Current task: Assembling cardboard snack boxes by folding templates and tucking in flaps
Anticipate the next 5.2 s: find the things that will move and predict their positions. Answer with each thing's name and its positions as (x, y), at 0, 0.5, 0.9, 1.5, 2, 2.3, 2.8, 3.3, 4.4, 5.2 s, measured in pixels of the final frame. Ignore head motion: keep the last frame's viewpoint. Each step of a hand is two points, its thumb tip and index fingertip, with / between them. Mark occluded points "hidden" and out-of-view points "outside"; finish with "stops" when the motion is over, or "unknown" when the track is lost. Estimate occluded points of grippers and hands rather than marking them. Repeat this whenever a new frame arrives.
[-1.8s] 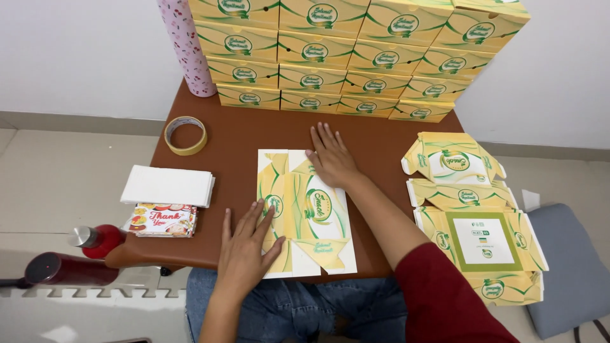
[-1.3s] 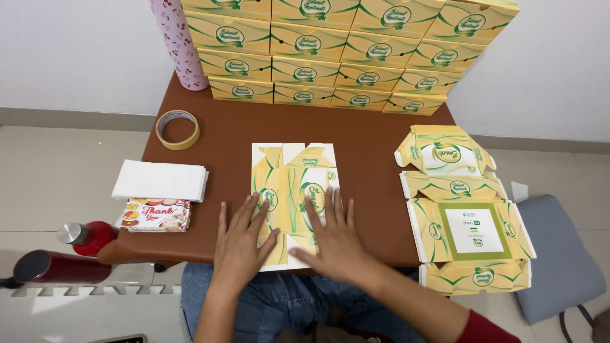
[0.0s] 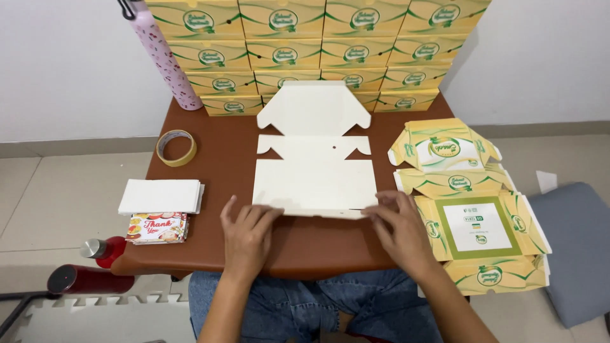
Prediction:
left hand: (271, 220)/(280, 211) (328, 242)/(327, 218) (328, 237)/(321, 206) (291, 247)/(256, 217) (297, 236)/(297, 209) (309, 226)/(298, 204) (312, 227)/(301, 210) (311, 227)/(301, 213) (317, 229)/(315, 201) (322, 222)/(304, 187)
right hand: (374, 220)/(365, 214) (372, 243)/(379, 215) (354, 243)/(346, 215) (346, 229)/(342, 204) (345, 229)/(344, 217) (345, 229)/(372, 214) (343, 228)/(378, 198) (344, 227)/(373, 193) (313, 196)/(326, 175) (311, 228)/(325, 188)

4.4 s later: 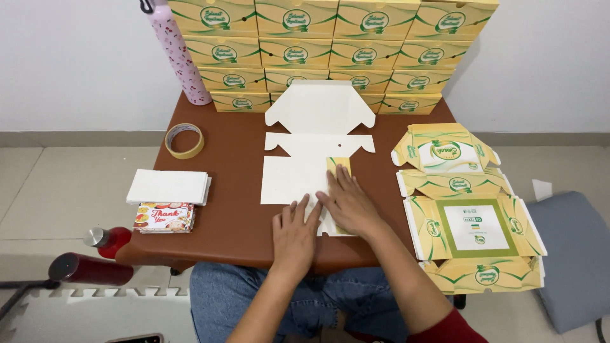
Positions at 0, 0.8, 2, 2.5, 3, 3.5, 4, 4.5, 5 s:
yellow cardboard snack box: (317, 171) (321, 171) (318, 206) (315, 206) (316, 206) (316, 202) stops
left hand: (320, 226)/(320, 198) (326, 219)/(309, 185) (328, 210)/(322, 189) (325, 210)/(312, 183) (308, 192)/(258, 173) (317, 187)/(302, 163) (291, 173)/(280, 166) (288, 175)/(286, 142) (294, 151)/(297, 131)
right hand: (318, 194)/(330, 174) (314, 225)/(330, 186) (353, 194)/(377, 179) (323, 202)/(331, 179) (322, 181)/(331, 160) (326, 178)/(330, 161) (337, 173)/(339, 166) (339, 175)/(335, 157) (325, 139)/(330, 131)

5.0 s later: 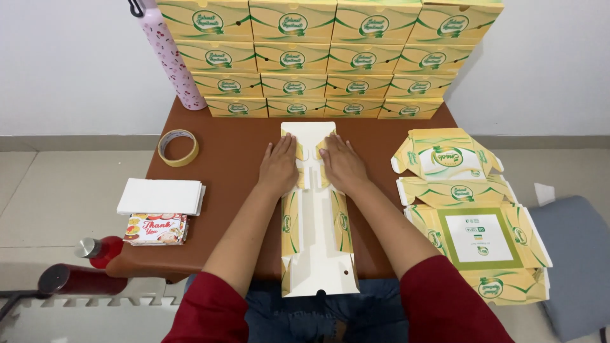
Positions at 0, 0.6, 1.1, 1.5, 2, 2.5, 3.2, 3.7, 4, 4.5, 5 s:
yellow cardboard snack box: (315, 210) (321, 209) (317, 208) (319, 223) (315, 220) (311, 219) (337, 216) (331, 217) (307, 203) (300, 206) (305, 201)
left hand: (291, 161)/(294, 140) (288, 159)/(291, 144) (255, 222)/(235, 208) (319, 254)/(309, 218) (343, 242)/(342, 246) (344, 243)/(344, 250) (331, 268)/(336, 264) (320, 286)/(322, 260) (311, 297)/(300, 265) (293, 274)/(294, 267) (304, 258)/(303, 244)
right hand: (322, 148)/(328, 140) (363, 140)/(357, 131) (424, 263)/(420, 236) (408, 257)/(407, 248) (406, 247)/(403, 248) (385, 246)/(380, 248) (416, 233)/(399, 218) (367, 259)/(358, 247) (328, 261)/(325, 259) (319, 241)/(318, 241) (320, 242)/(312, 241)

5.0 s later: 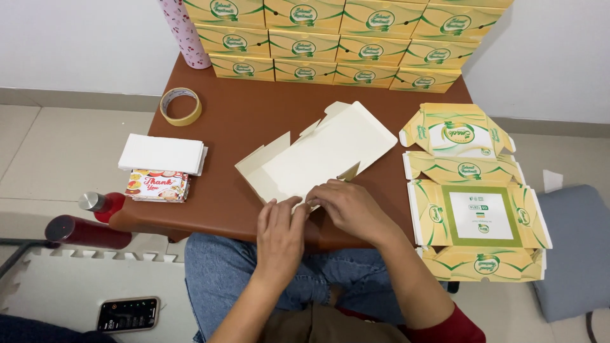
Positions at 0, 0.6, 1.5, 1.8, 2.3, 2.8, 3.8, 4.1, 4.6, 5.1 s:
yellow cardboard snack box: (309, 160) (310, 160) (315, 159) (311, 159) (314, 161) (313, 155) (302, 160) (304, 161) (310, 169) (323, 165)
left hand: (305, 216)/(304, 203) (300, 213)/(300, 207) (299, 219)/(307, 206) (301, 217)/(296, 206) (328, 239)/(339, 218) (262, 180)/(281, 180) (281, 190)/(284, 190) (288, 196)/(295, 190) (280, 199)/(275, 201) (298, 213)/(291, 189)
right hand: (322, 202)/(313, 201) (366, 186)/(359, 175) (335, 204)/(321, 196) (339, 196)/(330, 198) (366, 170)/(346, 166) (286, 207)/(289, 200) (297, 206)/(295, 205) (294, 206)/(293, 207) (371, 169)/(350, 163) (356, 196)/(350, 194)

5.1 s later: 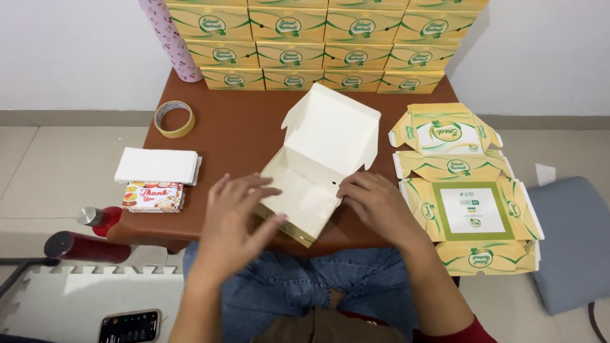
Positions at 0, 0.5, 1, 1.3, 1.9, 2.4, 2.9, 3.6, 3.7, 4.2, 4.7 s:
yellow cardboard snack box: (315, 171) (316, 163) (301, 174) (295, 168) (314, 145) stops
white paper napkin: (156, 166) (156, 166) (156, 166) (156, 166) (156, 166) (152, 160) (141, 160) (288, 160) (303, 160) (314, 172) (319, 173)
left hand: (291, 217)/(283, 196) (299, 218)/(302, 214) (317, 232)/(312, 214) (288, 233)/(282, 213) (214, 200)/(209, 179) (165, 175)/(169, 161) (168, 175)/(166, 160) (265, 175)/(266, 163) (280, 172)/(287, 166) (282, 174)/(290, 174) (297, 132)/(295, 124)
right hand: (347, 199)/(342, 197) (339, 199)/(334, 199) (342, 198)/(328, 195) (329, 228)/(321, 209) (267, 206)/(253, 201) (198, 169)/(184, 167) (188, 164)/(180, 164) (335, 162)/(327, 158) (338, 163)/(332, 161) (336, 164)/(333, 167) (338, 118)/(343, 113)

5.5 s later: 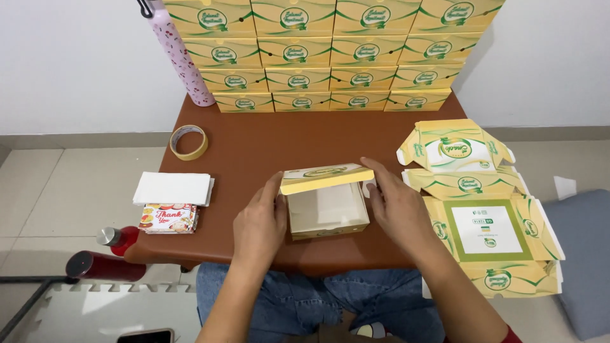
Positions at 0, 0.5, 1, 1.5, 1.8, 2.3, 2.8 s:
left hand: (278, 200)/(280, 175) (286, 210)/(281, 178) (289, 226)/(277, 185) (294, 239)/(295, 215) (293, 231)/(295, 217) (295, 233)/(298, 220) (296, 243)/(303, 220)
right hand: (374, 189)/(363, 160) (365, 199)/(360, 175) (371, 219)/(360, 180) (371, 224)/(368, 207) (367, 221)/(367, 206) (370, 225)/(366, 211) (371, 229)/(366, 210)

